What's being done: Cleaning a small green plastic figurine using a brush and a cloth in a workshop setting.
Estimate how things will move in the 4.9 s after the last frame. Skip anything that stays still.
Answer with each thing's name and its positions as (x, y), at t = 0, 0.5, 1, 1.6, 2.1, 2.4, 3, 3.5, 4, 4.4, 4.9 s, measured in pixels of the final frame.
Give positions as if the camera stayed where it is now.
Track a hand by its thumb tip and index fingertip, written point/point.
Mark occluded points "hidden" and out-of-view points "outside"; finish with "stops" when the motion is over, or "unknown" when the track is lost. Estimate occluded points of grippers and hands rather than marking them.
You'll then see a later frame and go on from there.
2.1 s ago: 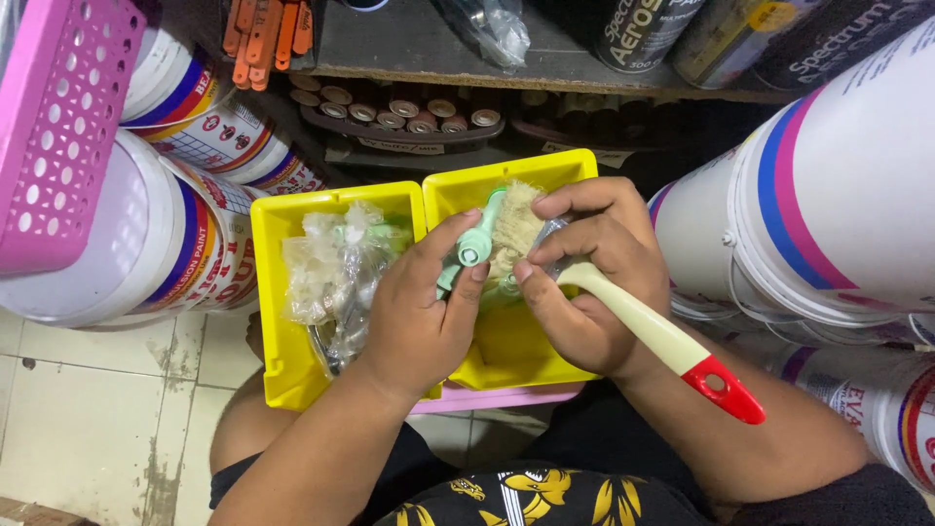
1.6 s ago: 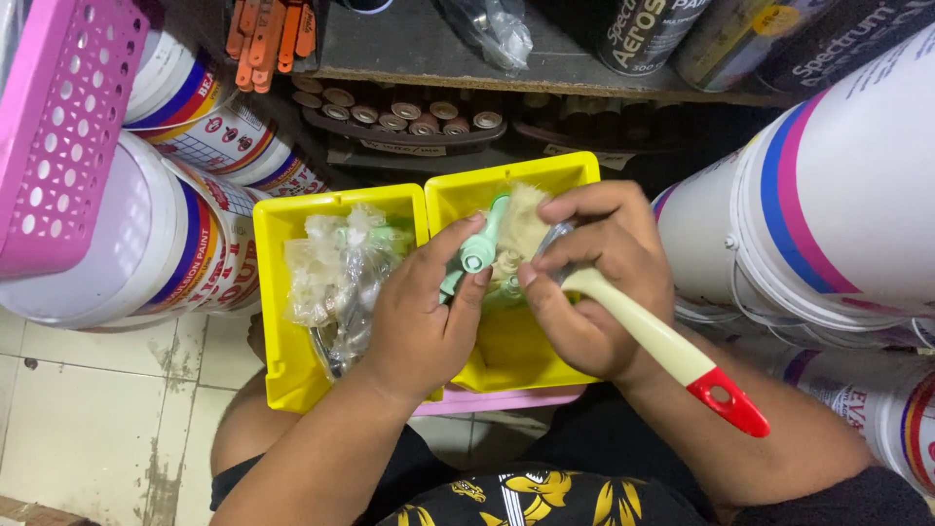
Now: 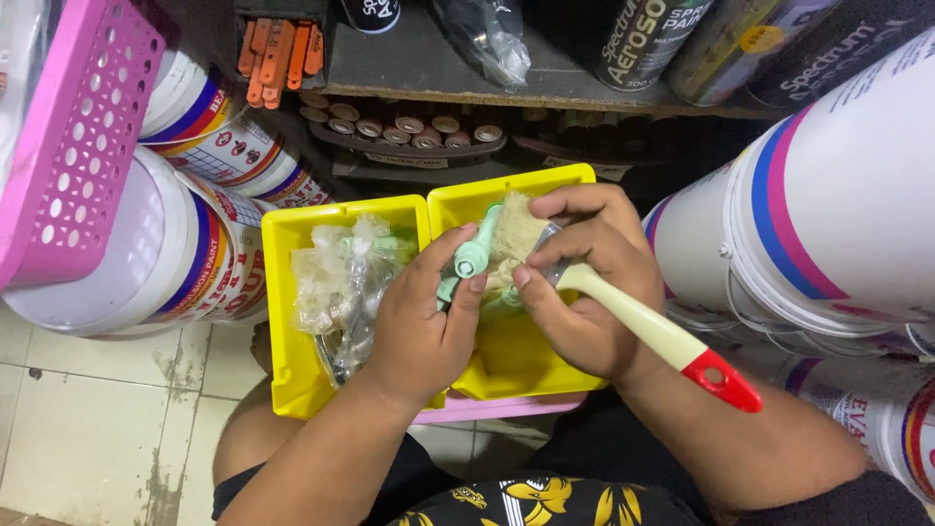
green plastic faucet: (472, 254) (463, 253) (454, 251) (460, 256) (465, 256) (462, 257) (453, 255) (456, 255) (461, 263) (454, 264) (422, 254)
paintbrush with cream and red handle: (614, 300) (607, 302) (601, 304) (618, 292) (627, 281) (625, 279) (624, 280) (621, 274) (606, 264) (613, 227) (518, 250)
left hand: (479, 282)/(470, 233) (472, 279)/(462, 229) (462, 277)/(449, 228) (467, 280)/(456, 230) (472, 285)/(462, 234) (467, 282)/(456, 235) (461, 281)/(446, 235) (462, 285)/(449, 238) (463, 294)/(454, 245) (444, 291)/(447, 251) (406, 281)/(421, 237)
right hand: (519, 269)/(537, 260) (502, 267)/(536, 253) (489, 284)/(523, 263) (502, 264)/(538, 244) (531, 234)/(572, 223) (526, 237)/(562, 220) (501, 255)/(528, 239) (521, 230)/(536, 212) (521, 229)/(513, 203) (524, 228)/(524, 240) (490, 287)/(494, 264)

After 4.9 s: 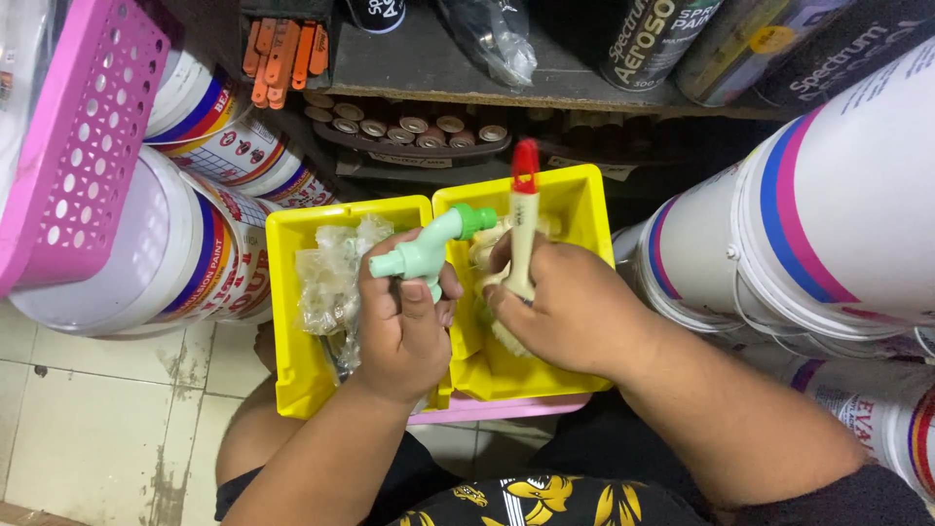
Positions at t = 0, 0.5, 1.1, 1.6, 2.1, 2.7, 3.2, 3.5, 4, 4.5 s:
green plastic faucet: (425, 256) (408, 252) (425, 252) (453, 247) (452, 247) (450, 247) (448, 246) (445, 244) (450, 248) (456, 245)
paintbrush with cream and red handle: (522, 251) (498, 277) (501, 272) (630, 291) (601, 310) (600, 296) (596, 300) (592, 304) (599, 289) (599, 295)
left hand: (409, 283)/(424, 238) (394, 284)/(398, 234) (412, 282)/(405, 233) (443, 277)/(442, 228) (441, 275)/(434, 224) (460, 284)/(440, 232) (460, 292)/(437, 231) (456, 293)/(433, 231) (472, 290)/(445, 228) (487, 295)/(454, 227)
right hand: (493, 289)/(497, 266) (482, 315)/(507, 294) (482, 313)/(499, 293) (539, 244)/(547, 233) (503, 271)/(506, 265) (491, 293)/(529, 249) (484, 305)/(518, 270) (481, 310)/(509, 281) (491, 281)/(523, 259) (485, 295)/(516, 266)

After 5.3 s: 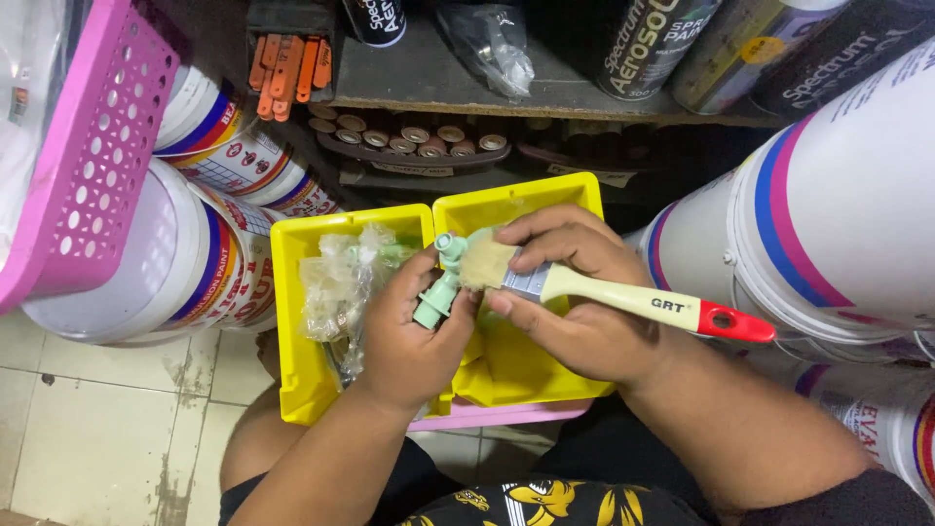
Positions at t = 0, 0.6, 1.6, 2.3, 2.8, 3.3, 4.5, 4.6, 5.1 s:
green plastic faucet: (446, 278) (441, 282) (442, 280) (435, 266) (457, 266) (460, 259) (454, 254) (454, 258) (466, 274)
paintbrush with cream and red handle: (605, 294) (616, 274) (628, 288) (619, 299) (631, 311) (638, 312) (637, 307) (612, 318) (624, 295)
left hand: (477, 291)/(462, 254) (462, 294)/(440, 250) (467, 285)/(438, 268) (453, 279)/(437, 248) (454, 278)/(456, 248) (443, 280)/(453, 231) (452, 276)/(440, 228) (456, 283)/(442, 241) (506, 321)/(465, 236)
right hand: (491, 298)/(516, 264) (506, 291)/(524, 259) (519, 282)/(544, 250) (509, 288)/(544, 252) (523, 296)/(563, 263) (530, 299)/(567, 265) (530, 291)/(547, 269) (504, 303)/(517, 281) (513, 274)/(530, 252)

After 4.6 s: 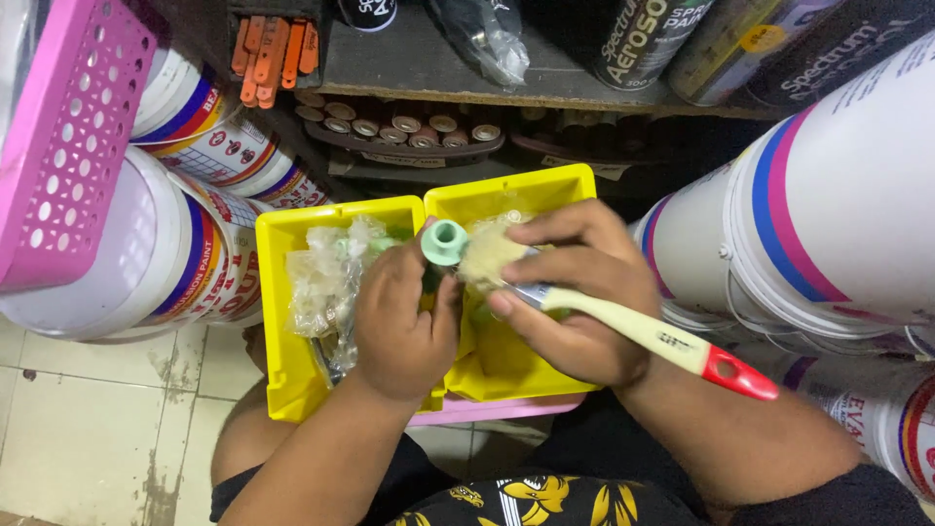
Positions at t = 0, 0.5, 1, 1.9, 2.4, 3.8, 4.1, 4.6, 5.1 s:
green plastic faucet: (444, 250) (457, 267) (462, 270) (465, 258) (470, 254) (484, 262) stops
paintbrush with cream and red handle: (606, 311) (618, 288) (616, 309) (621, 280) (624, 307) (639, 262) (631, 280) (613, 296) (620, 316)
left hand: (447, 276)/(432, 232) (497, 315)/(455, 227) (515, 332)/(442, 224) (505, 300)/(446, 211) (519, 299)/(454, 210) (514, 314)/(485, 212) (503, 300)/(472, 214) (505, 295)/(465, 213) (518, 303)/(467, 217)
right hand: (495, 296)/(509, 274) (505, 267)/(523, 244) (519, 305)/(524, 271) (508, 257)/(523, 239) (518, 276)/(535, 255) (533, 230)/(544, 220) (526, 251)/(533, 237) (513, 257)/(522, 244) (513, 282)/(521, 267)

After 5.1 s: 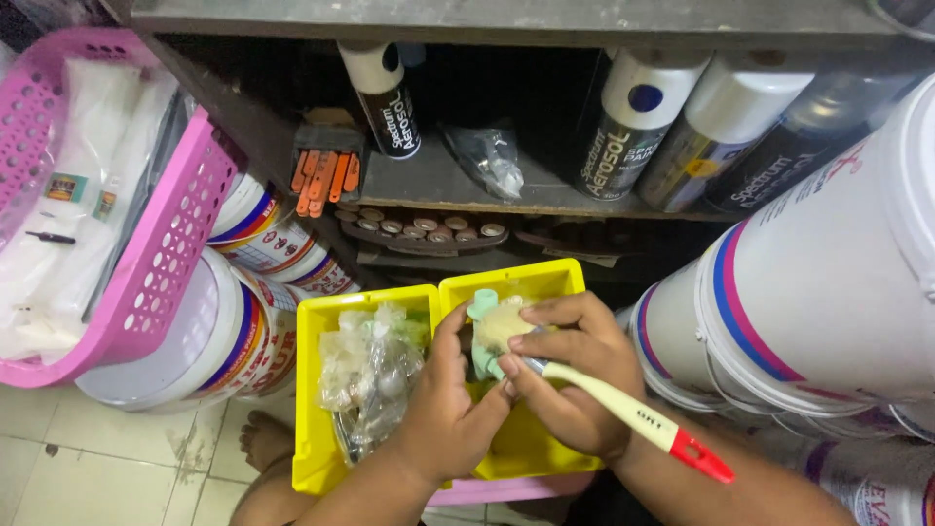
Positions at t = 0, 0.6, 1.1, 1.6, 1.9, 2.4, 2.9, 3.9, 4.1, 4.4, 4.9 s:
paintbrush with cream and red handle: (599, 390) (600, 349) (599, 372) (599, 353) (606, 356) (605, 357) (607, 352) (603, 357) (606, 351) (602, 355) (604, 365)
right hand: (509, 360)/(515, 347) (511, 326)/(516, 315) (507, 347)/(515, 333) (510, 327)/(518, 314) (520, 329)/(529, 314) (512, 329)/(522, 319) (515, 325)/(524, 311) (510, 326)/(520, 316) (512, 319)/(521, 312) (508, 325)/(517, 312) (513, 333)/(521, 320)

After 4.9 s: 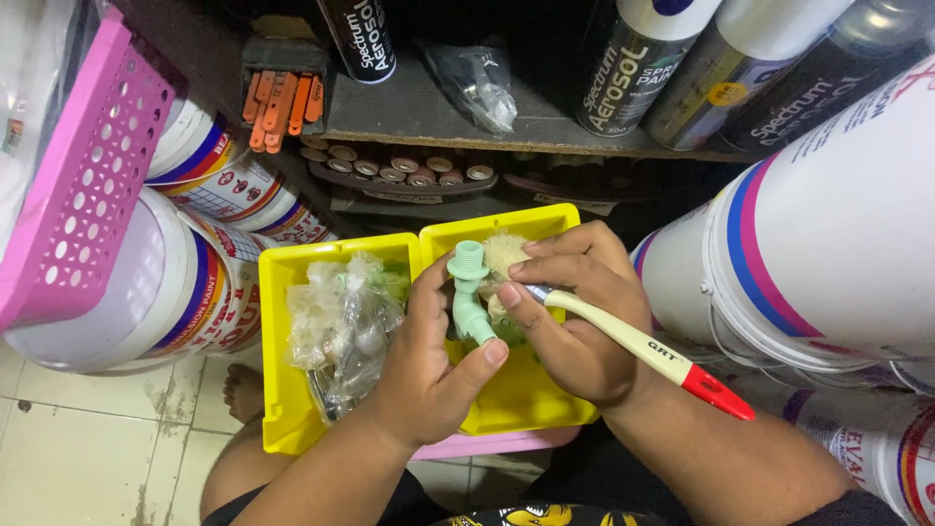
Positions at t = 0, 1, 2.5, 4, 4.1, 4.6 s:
right hand: (506, 288)/(516, 273) (500, 302)/(507, 286) (505, 281)/(512, 266) (507, 287)/(518, 269) (505, 285)/(519, 268) (517, 271)/(527, 256)

